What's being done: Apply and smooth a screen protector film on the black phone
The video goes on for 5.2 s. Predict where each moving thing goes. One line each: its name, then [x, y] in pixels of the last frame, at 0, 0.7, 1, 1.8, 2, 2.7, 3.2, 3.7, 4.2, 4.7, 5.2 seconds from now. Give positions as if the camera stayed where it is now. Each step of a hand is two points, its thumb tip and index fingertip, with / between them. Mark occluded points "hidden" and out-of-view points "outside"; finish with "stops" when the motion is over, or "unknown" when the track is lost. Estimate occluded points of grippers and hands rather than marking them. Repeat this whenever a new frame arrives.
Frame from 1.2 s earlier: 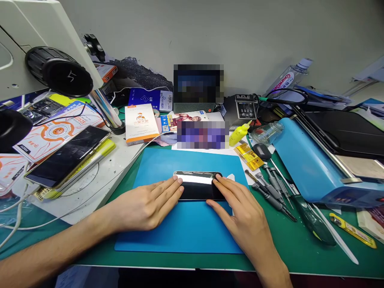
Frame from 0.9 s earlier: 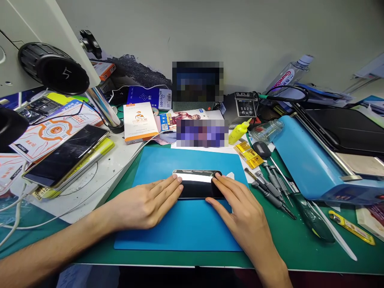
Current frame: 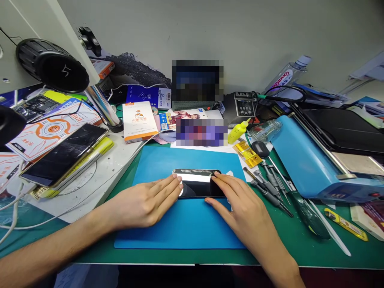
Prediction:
left hand: [168, 199]/[182, 188] [177, 201]/[183, 186] [176, 199]/[184, 186] [173, 200]/[183, 188] [173, 201]/[183, 188] [172, 202]/[183, 189] [172, 201]/[183, 190] stops
right hand: [210, 197]/[211, 177] [194, 199]/[193, 171] stops

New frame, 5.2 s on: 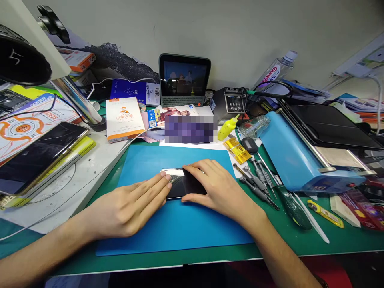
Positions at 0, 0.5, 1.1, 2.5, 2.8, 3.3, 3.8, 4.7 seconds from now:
left hand: [157, 199]/[171, 188] [158, 199]/[170, 188] [147, 185]/[155, 183] [172, 198]/[173, 165] [174, 198]/[174, 167] [172, 196]/[168, 165] [173, 197]/[168, 167] [170, 195]/[167, 167]
right hand: [182, 200]/[183, 169] [182, 199]/[183, 169] [184, 198]/[186, 167] [213, 192]/[212, 158] [212, 190]/[209, 161] [208, 187]/[206, 160] stops

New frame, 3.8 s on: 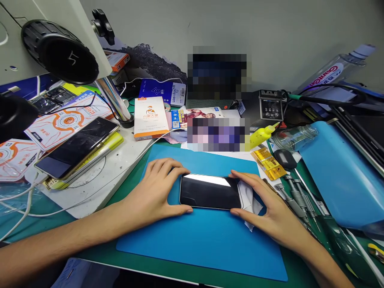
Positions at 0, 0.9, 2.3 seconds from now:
left hand: [192, 208]/[189, 174] [189, 205]/[189, 174] [186, 201]/[189, 174]

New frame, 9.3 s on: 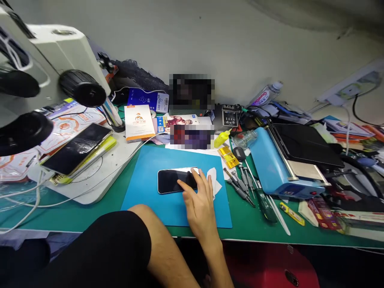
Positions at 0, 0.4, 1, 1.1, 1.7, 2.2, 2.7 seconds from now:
right hand: [184, 193]/[179, 180] [191, 193]/[187, 178] [190, 192]/[185, 179] [189, 194]/[186, 179] [205, 194]/[205, 175] [211, 195]/[213, 175] [220, 201]/[217, 184]

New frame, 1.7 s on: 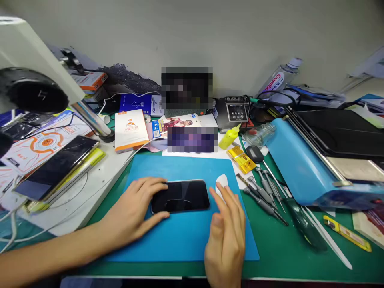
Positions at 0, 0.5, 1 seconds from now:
black phone: [180, 196] [181, 205] [178, 205]
white cleaning wipe: [222, 185] [222, 185] [218, 192]
left hand: [164, 212]/[166, 188] [166, 217]/[167, 187] [171, 222]/[166, 182]
right hand: [213, 216]/[210, 189] [222, 217]/[221, 187] [235, 225]/[229, 200]

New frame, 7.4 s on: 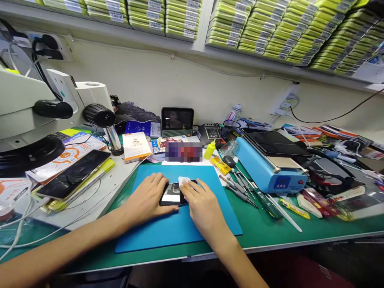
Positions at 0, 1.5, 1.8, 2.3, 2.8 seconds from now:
white cleaning wipe: [184, 183] [181, 182] [179, 182] [174, 182] [172, 190]
right hand: [189, 195]/[177, 186] [188, 200]/[178, 188] [183, 201]/[173, 186] [180, 199]/[169, 187] [179, 201]/[168, 192]

